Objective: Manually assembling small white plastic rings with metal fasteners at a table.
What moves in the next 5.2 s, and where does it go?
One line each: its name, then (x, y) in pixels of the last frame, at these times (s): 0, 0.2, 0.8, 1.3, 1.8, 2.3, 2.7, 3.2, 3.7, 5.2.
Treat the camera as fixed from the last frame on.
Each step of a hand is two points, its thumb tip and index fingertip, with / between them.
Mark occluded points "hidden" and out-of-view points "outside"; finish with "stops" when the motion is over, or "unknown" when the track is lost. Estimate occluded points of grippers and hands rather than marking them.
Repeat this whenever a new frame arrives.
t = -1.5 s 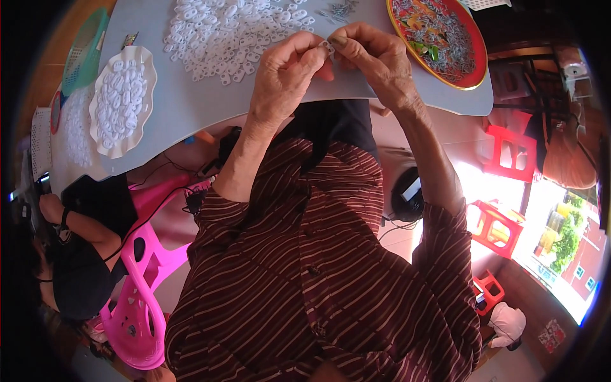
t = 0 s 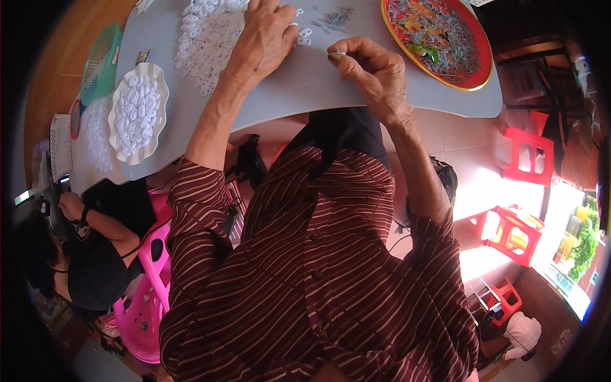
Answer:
white oval plastic ring: hidden (304, 18) (332, 42) (325, 33) (337, 39) (337, 41) (337, 46) (336, 51) hidden hidden
left hand: (294, 27)/(297, 17) (300, 25)/(302, 17) (323, 38)/(330, 34) (315, 28)/(321, 23) (329, 32)/(327, 26) (330, 39)/(327, 41) (327, 48)/(328, 44) (327, 46)/(324, 48) (325, 46)/(319, 54) (335, 59)/(323, 76)
right hand: (335, 58)/(333, 54) (342, 52)/(337, 49) (357, 41)/(344, 37) (340, 51)/(342, 39) (339, 53)/(345, 33) (337, 53)/(342, 35) (329, 64)/(334, 39) (328, 64)/(337, 50) (329, 64)/(338, 54) outside

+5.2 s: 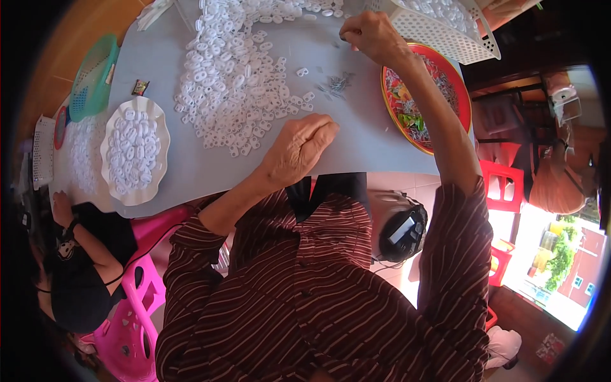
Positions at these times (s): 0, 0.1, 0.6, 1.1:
left hand: (334, 126)/(319, 138) (335, 128)/(326, 141) (342, 134)/(330, 141) (301, 65)/(300, 58)
right hand: (349, 29)/(345, 27) (348, 35)/(342, 35) (343, 42)/(342, 38) (339, 112)/(339, 102)

